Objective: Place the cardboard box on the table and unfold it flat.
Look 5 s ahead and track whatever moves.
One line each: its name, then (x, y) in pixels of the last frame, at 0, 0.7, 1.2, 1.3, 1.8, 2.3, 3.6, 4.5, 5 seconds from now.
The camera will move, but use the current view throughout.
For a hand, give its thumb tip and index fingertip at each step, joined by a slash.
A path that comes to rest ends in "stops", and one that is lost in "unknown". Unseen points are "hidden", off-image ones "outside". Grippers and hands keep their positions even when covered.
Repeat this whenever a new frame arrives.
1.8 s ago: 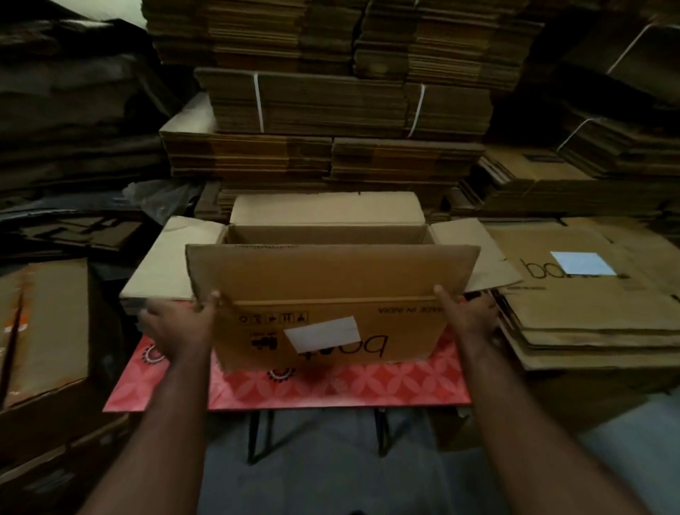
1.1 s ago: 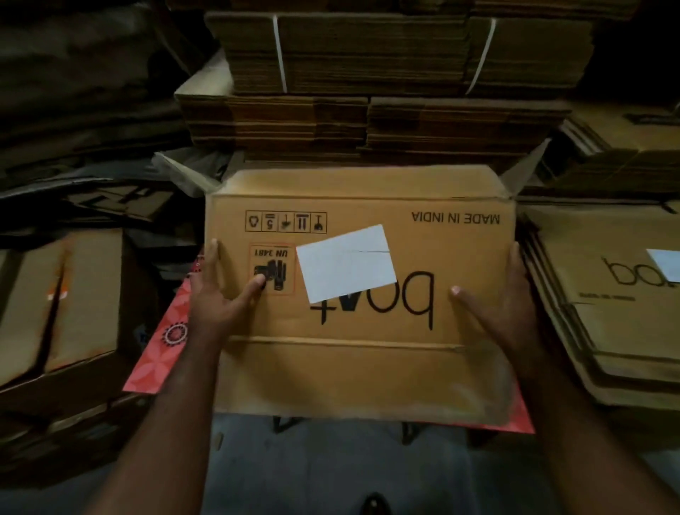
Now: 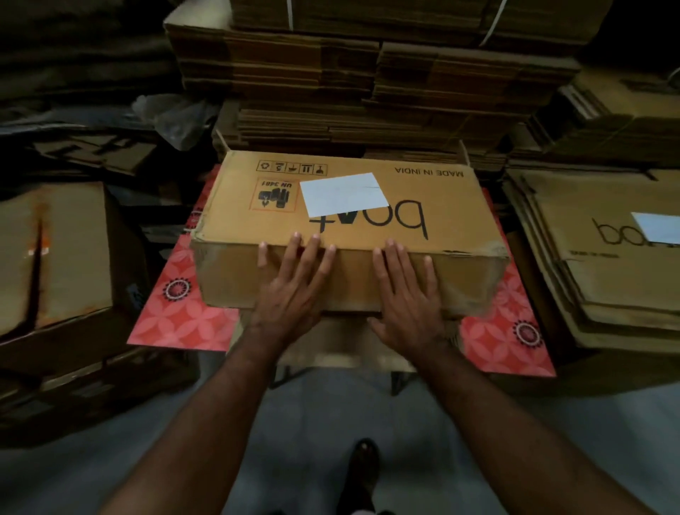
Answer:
brown boAt cardboard box with white label: (348, 239) (346, 259) (358, 249) (354, 252) (346, 251) (375, 245) (336, 223) (318, 255) (330, 257)
left hand: (316, 313)/(325, 247) (309, 212)/(286, 171) (318, 250)/(320, 205) (319, 249)/(321, 205) (319, 252)/(318, 208) (297, 249)/(272, 202) (231, 191)/(217, 170) (237, 263)/(228, 234) (255, 322)/(265, 295)
right hand: (372, 323)/(385, 251) (410, 217)/(432, 174) (412, 260)/(416, 208) (428, 267)/(433, 214) (506, 302)/(520, 265) (371, 216)/(380, 194) (355, 194)/(371, 182) (299, 269)/(314, 248) (312, 338)/(327, 318)

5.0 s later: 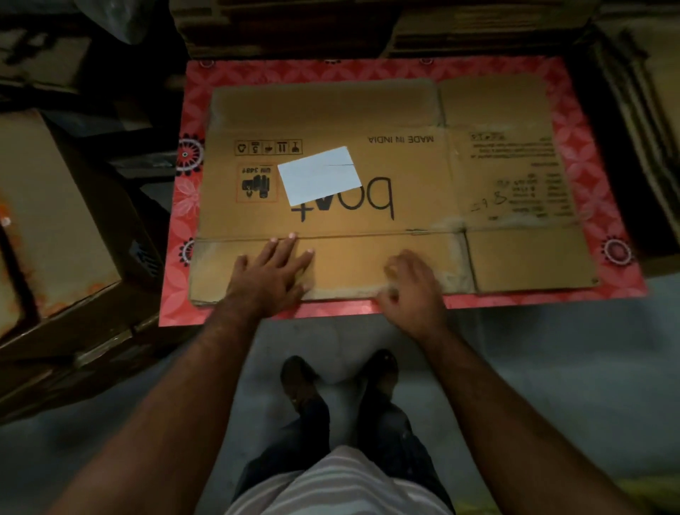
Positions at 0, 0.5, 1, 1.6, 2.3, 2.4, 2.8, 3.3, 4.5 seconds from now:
brown boAt cardboard box with white label: (388, 189) (380, 185) (375, 181) (350, 161) outside outside outside outside outside
left hand: (307, 283)/(309, 248) (294, 292)/(288, 296) (273, 243)/(292, 253) (277, 227)/(262, 212) (587, 67)/(475, 38) outside outside outside outside
right hand: (379, 294)/(391, 266) (490, 262)/(490, 269) (489, 258)/(488, 255) (567, 194)/(553, 194) outside outside unknown

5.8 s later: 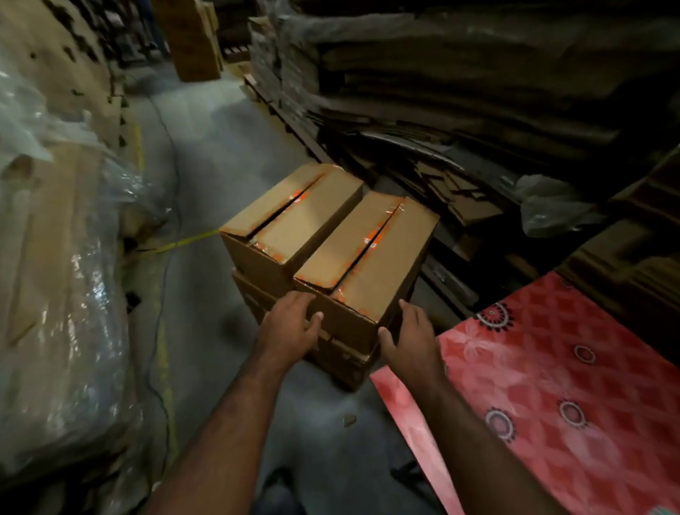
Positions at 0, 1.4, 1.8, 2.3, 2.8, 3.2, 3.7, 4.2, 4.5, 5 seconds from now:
brown Mi cardboard box with orange tape: (367, 260) (370, 189) (423, 196) outside outside outside outside outside outside outside
left hand: (319, 313)/(312, 298) (319, 190)/(303, 187) (337, 199)/(317, 188) outside/(645, 495) outside outside outside outside outside outside
right hand: (382, 329)/(401, 305) (380, 225)/(411, 240) (454, 275)/(500, 289) unknown

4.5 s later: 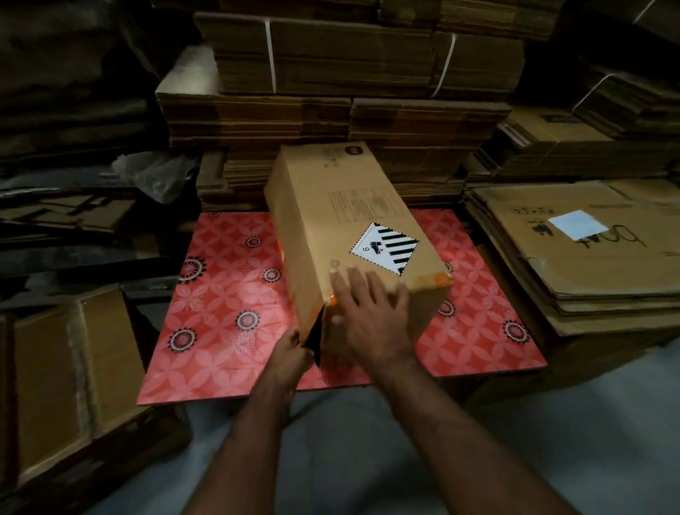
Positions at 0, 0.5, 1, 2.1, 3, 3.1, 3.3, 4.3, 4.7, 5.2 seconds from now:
brown Mi cardboard box with orange tape: (351, 244) (358, 245) (373, 248) (380, 252) (373, 250) (372, 252) (370, 250) (369, 255) (364, 261) (382, 263)
left hand: (309, 366)/(321, 335) (329, 338)/(313, 305) (340, 332)/(321, 298) (382, 368)/(377, 350) (332, 227)/(305, 227) (336, 223)/(308, 225) (336, 223)/(304, 225) (387, 234)/(359, 200) (343, 233)/(325, 207) (334, 257)/(263, 242)
right hand: (336, 319)/(339, 277) (375, 298)/(405, 247) (403, 339)/(417, 307) (387, 314)/(371, 276) (396, 227)/(423, 212) (393, 224)/(427, 214) (391, 223)/(424, 220) (364, 282)/(380, 297) (372, 258)/(377, 246) (365, 263)/(371, 255)

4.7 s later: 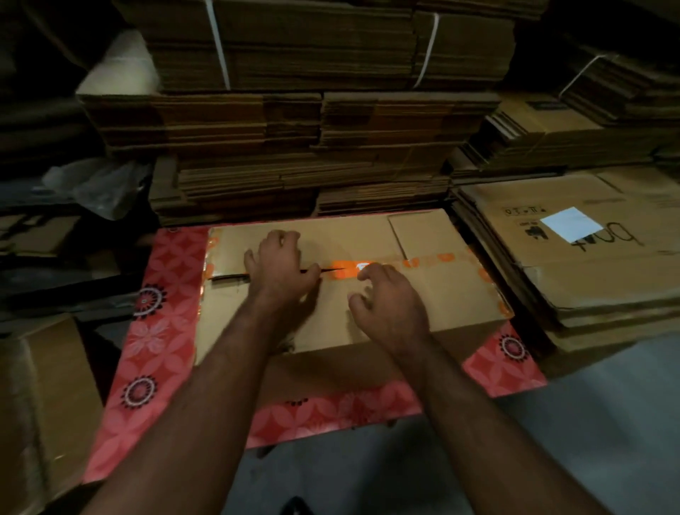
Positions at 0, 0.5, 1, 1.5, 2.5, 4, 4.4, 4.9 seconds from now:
brown Mi cardboard box with orange tape: (345, 297) (366, 297) (386, 296) (388, 296) (371, 292) (328, 319) (322, 322) (347, 311)
left hand: (318, 263)/(296, 232) (308, 299)/(220, 284) (301, 298)/(241, 301) (290, 299)/(284, 295) (168, 230)/(158, 237) (253, 330)/(233, 265) (276, 305)/(235, 255) (312, 310)/(279, 257)
right hand: (354, 297)/(360, 280) (346, 296)/(353, 284) (327, 256)/(332, 248) (331, 254)/(339, 248) (338, 239)/(343, 233) (322, 401)/(329, 351) (347, 304)/(372, 286) (461, 293)/(484, 269)

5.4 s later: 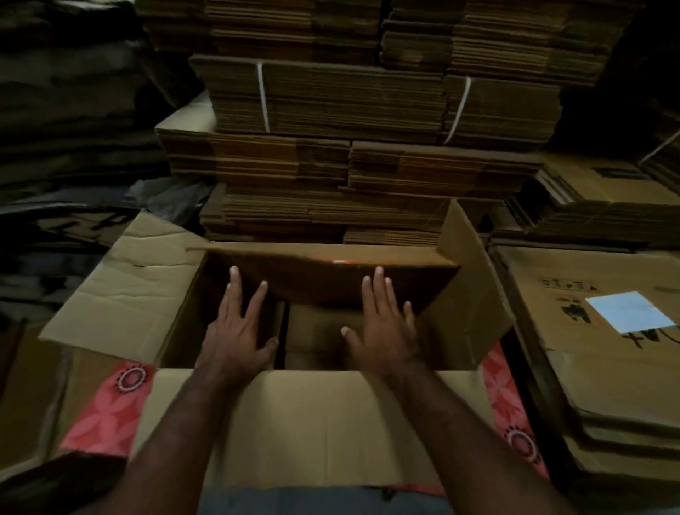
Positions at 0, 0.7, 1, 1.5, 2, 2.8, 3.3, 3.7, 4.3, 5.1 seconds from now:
brown Mi cardboard box with orange tape: (319, 345) (320, 324) (318, 325) (293, 330) (276, 338) (315, 316) (323, 293) (324, 314) (308, 327) (307, 330)
left hand: (281, 340)/(262, 277) (285, 337)/(267, 281) (285, 336)/(268, 283) (282, 327)/(266, 324) (244, 325)/(238, 305) (215, 338)/(179, 307) (226, 267)/(196, 241) (242, 269)/(223, 247) (247, 452)/(270, 347) (307, 330)/(314, 267)
right hand: (343, 324)/(370, 273) (363, 249)/(369, 247) (361, 257)/(370, 243) (269, 446)/(297, 344) (339, 321)/(370, 279) (398, 369)/(431, 339) (414, 294)/(458, 266) (412, 291)/(454, 276) (334, 456)/(345, 350) (353, 255)/(362, 233)

